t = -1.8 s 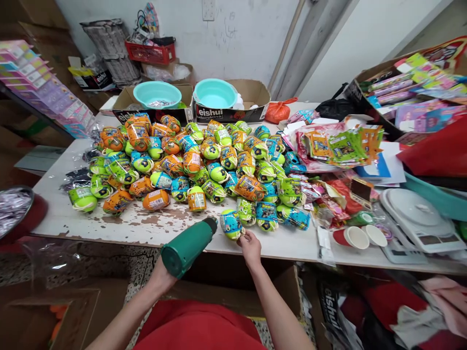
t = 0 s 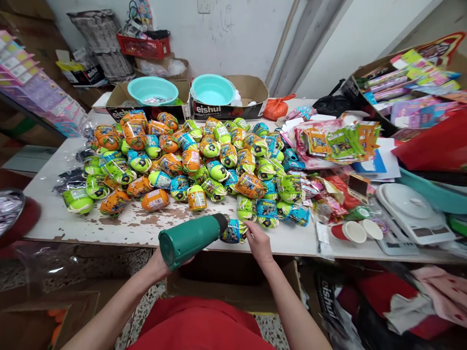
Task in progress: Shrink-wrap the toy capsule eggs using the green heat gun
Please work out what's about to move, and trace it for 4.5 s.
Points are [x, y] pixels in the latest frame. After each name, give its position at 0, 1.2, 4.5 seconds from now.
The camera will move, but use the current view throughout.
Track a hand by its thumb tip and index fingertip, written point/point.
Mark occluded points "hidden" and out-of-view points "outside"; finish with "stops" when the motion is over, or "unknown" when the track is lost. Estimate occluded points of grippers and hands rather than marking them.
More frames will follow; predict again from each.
green heat gun: hidden [222, 206] [212, 242]
blue-labelled green toy egg: [233, 231] [248, 265] hidden
orange toy egg: [250, 186] [250, 186] [254, 235]
right hand: [247, 230]/[243, 222] [271, 199]/[270, 188] [267, 236]/[265, 230]

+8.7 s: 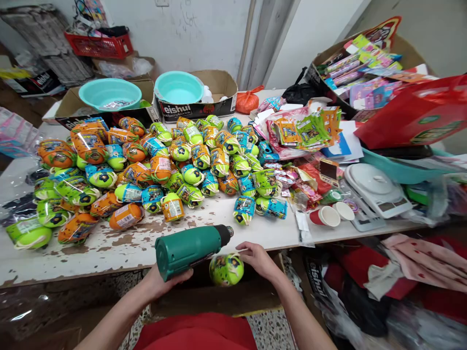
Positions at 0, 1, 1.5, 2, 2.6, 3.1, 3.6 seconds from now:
green heat gun: [190, 249] [185, 242] [186, 250] [181, 255] [177, 244] [181, 256] [186, 269]
blue-labelled green toy egg: [244, 210] [232, 219] [230, 219] [229, 221] [229, 234] [240, 226] [235, 263]
left hand: [192, 270]/[185, 275] [193, 261]/[187, 260] [193, 267]/[187, 260] [188, 274]/[183, 271] [184, 264]/[177, 270] unknown
right hand: [239, 253]/[237, 249] [239, 229]/[241, 228] [235, 230]/[236, 229] [239, 230]/[241, 226] [245, 229]/[240, 225] [246, 233]/[249, 229] [245, 257]/[243, 253]

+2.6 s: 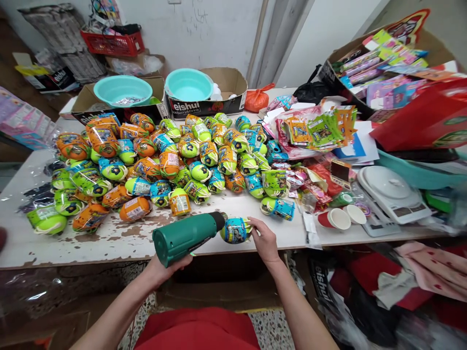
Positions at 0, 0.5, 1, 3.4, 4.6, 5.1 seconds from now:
green heat gun: [185, 237] [189, 249] [193, 261] hidden [183, 249] [187, 249]
blue-labelled green toy egg: [236, 230] [246, 224] [241, 260] hidden hidden hidden
green toy egg: [274, 182] [274, 182] [274, 182] [242, 232] [242, 229] [245, 240]
right hand: [252, 226]/[247, 223] [252, 231]/[255, 227] [250, 255]/[248, 251] [259, 228]/[254, 224] [244, 239]/[247, 233] [256, 241]/[255, 236]

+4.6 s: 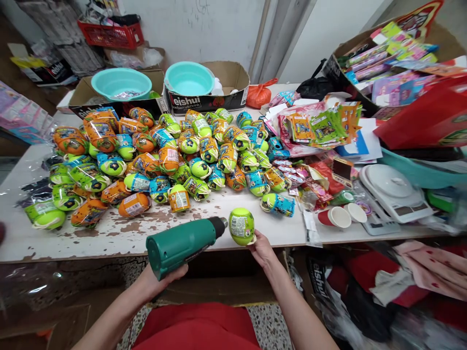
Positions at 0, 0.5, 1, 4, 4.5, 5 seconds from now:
green heat gun: [182, 245] [186, 246] [194, 262] hidden hidden [160, 249]
green toy egg: [242, 226] [244, 236] [243, 255] hidden hidden hidden
blue-labelled green toy egg: [278, 204] [278, 204] [278, 204] [215, 209] [217, 220] [222, 233]
left hand: [190, 265]/[184, 270] [189, 267]/[186, 267] [192, 285]/[191, 280] unknown
right hand: [244, 236]/[246, 230] [256, 238]/[255, 233] [257, 249]/[256, 241] [224, 217]/[226, 215] [237, 215]/[231, 212] [239, 216]/[236, 215]

